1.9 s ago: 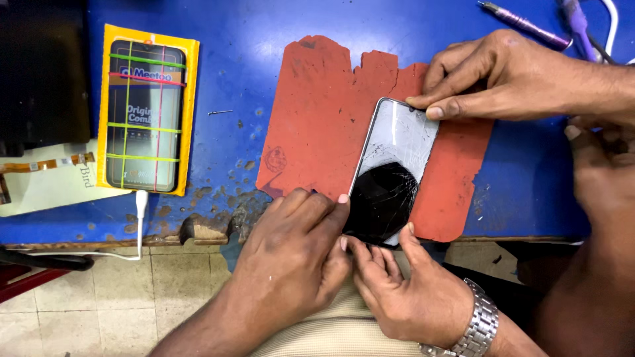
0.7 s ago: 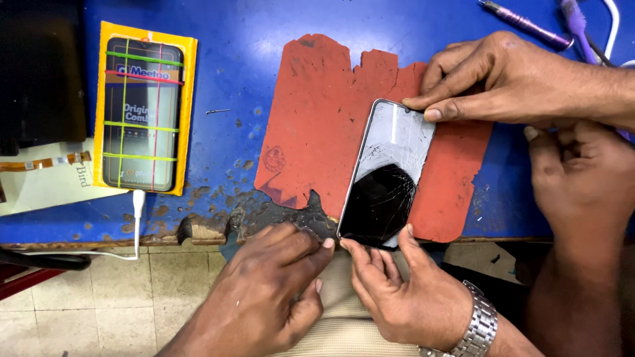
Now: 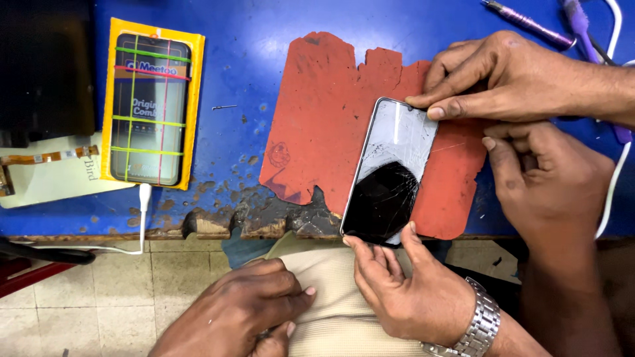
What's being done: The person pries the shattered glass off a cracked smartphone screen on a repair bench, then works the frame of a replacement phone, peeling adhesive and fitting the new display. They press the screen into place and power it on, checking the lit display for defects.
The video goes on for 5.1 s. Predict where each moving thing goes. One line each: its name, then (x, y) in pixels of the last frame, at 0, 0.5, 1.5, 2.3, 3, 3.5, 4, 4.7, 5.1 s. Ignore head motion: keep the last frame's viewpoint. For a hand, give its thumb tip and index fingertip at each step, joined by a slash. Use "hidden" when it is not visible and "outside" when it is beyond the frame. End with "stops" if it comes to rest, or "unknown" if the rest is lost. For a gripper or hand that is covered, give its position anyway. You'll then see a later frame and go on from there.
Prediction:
yellow spool of cutting wire: hidden hidden hidden hidden (276, 141) (207, 120) (164, 113) (291, 141) (300, 138)
left hand: (277, 335)/(307, 294) (228, 188)/(206, 180) (348, 29)/(355, 3) (242, 122)/(240, 112) (292, 170)/(326, 146) (232, 146)/(260, 116) (193, 126)/(214, 100) (307, 173)/(334, 141) (313, 164)/(340, 137)
right hand: (392, 259)/(381, 246) (394, 258)/(379, 246) (395, 258)/(383, 248) (392, 259)/(385, 252) (390, 261)/(377, 249) (393, 258)/(380, 248) (381, 268)/(374, 251) (393, 253)/(377, 251) (397, 252)/(377, 246)

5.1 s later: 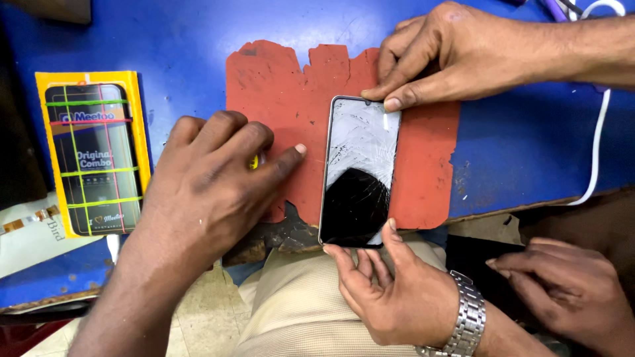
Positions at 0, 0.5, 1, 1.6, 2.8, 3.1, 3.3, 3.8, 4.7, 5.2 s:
yellow spool of cutting wire: (253, 162) (160, 164) (140, 164) (239, 167) (175, 169) (127, 185) (124, 209) (208, 165) (189, 142) (189, 142)
rubber-banded phone on yellow package: (95, 156) (95, 156) (95, 156) (95, 156) (95, 156) (95, 156) (68, 130) (78, 157) stops
left hand: (274, 185)/(295, 152) (192, 189)/(211, 149) (173, 181)/(194, 146) (269, 192)/(291, 159) (205, 191)/(226, 153) (159, 189)/(177, 164) (153, 220)/(171, 181) (231, 186)/(244, 154) (233, 174)/(208, 121) (350, 223)/(330, 173)
right hand: (385, 250)/(363, 249) (378, 258)/(364, 250) (379, 257)/(365, 252) (380, 253)/(363, 254) (382, 249)/(365, 249) (381, 253)/(366, 249) (379, 254)/(365, 246) (382, 250)/(363, 246) (383, 256)/(368, 246) (401, 232)/(362, 236)

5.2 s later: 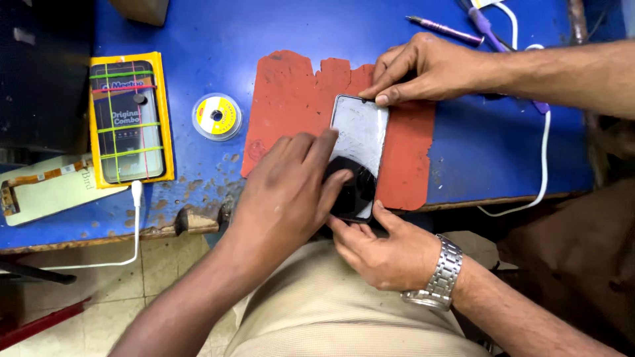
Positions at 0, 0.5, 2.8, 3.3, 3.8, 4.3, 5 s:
left hand: (345, 179)/(332, 132) (373, 202)/(358, 120) (324, 227)/(349, 216) (368, 200)/(394, 180) (338, 187)/(355, 160) (265, 172)/(272, 131) (274, 1)/outside
right hand: (388, 220)/(353, 221) (449, 246)/(444, 223) (409, 161)/(418, 157) (417, 187)/(424, 177) outside outside (335, 73)/outside

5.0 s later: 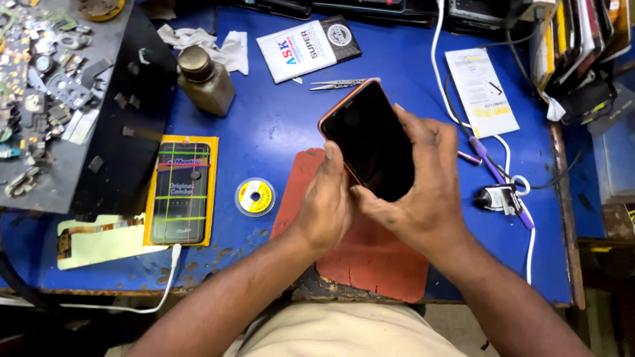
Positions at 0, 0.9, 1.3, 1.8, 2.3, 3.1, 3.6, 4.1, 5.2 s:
orange smartphone: (369, 141) (344, 164) (353, 175) (357, 172) (358, 173) (347, 163) (342, 155) (341, 155) (349, 162)
left hand: (327, 145)/(373, 123) (294, 119)/(370, 127) (310, 136)/(375, 149) (314, 135)/(377, 147) (326, 147)/(374, 149) (323, 140)/(364, 140) (310, 129)/(357, 121) (312, 125)/(359, 124) (323, 134)/(359, 112)
right hand: (363, 192)/(403, 109) (401, 173)/(397, 155) (395, 170)/(393, 161) (394, 165)/(394, 157) (389, 158)/(389, 148) (394, 152)/(392, 143) (402, 151)/(399, 144) (402, 156)/(399, 147) (390, 163)/(401, 141)

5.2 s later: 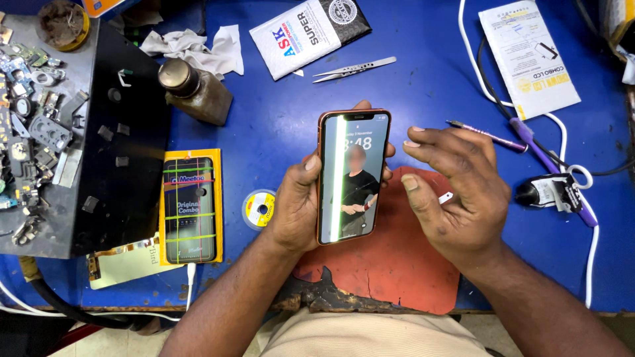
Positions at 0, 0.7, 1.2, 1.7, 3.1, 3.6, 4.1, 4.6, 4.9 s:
orange smartphone: (352, 177) (354, 177) (361, 175) (329, 158) (408, 187) (400, 210) (390, 218) (395, 225) (392, 227)
left hand: (314, 156)/(363, 112) (314, 156)/(360, 119) (325, 155)/(371, 114) (270, 140)/(321, 82) (389, 193)/(396, 169) (385, 193)/(416, 175) (380, 190)/(404, 195) (383, 218)/(414, 187) (382, 218)/(411, 191)
right hand: (402, 174)/(413, 148) (376, 197)/(388, 150) (357, 205)/(363, 143) (375, 192)/(375, 150) (444, 167)/(439, 138) (426, 221)/(431, 182) (418, 233)/(424, 213) (428, 223)/(434, 210) (431, 226)/(432, 220)

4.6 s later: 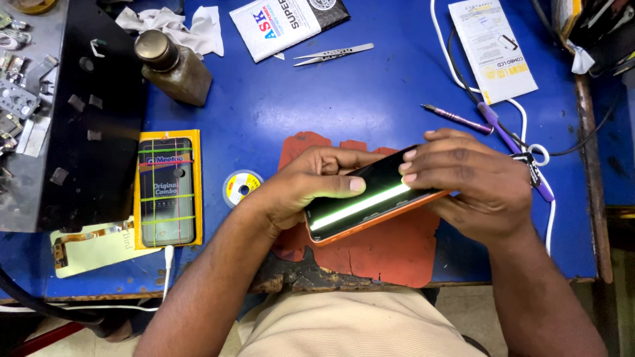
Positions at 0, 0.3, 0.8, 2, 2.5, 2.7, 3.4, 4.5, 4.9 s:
orange smartphone: (375, 195) (372, 198) (384, 152) (373, 161) (368, 159) (367, 158) (358, 172) (368, 182) (370, 183)
small metal blade: (418, 179) (418, 179) (418, 179) (428, 138) hidden hidden hidden hidden hidden
left hand: (364, 186)/(392, 161) (363, 187)/(389, 166) (365, 168)/(373, 126) (367, 176)/(377, 144) (367, 174)/(378, 143) (368, 171)/(384, 138) (331, 141)/(382, 171) (346, 165)/(383, 184) (347, 168)/(385, 183)
right hand: (406, 192)/(412, 177) (408, 196)/(409, 187) (417, 156)/(435, 106) (427, 154)/(440, 139) (394, 128)/(399, 120) (397, 129)/(401, 124) (389, 126)/(389, 124) (414, 156)/(408, 140) (412, 162)/(409, 144)

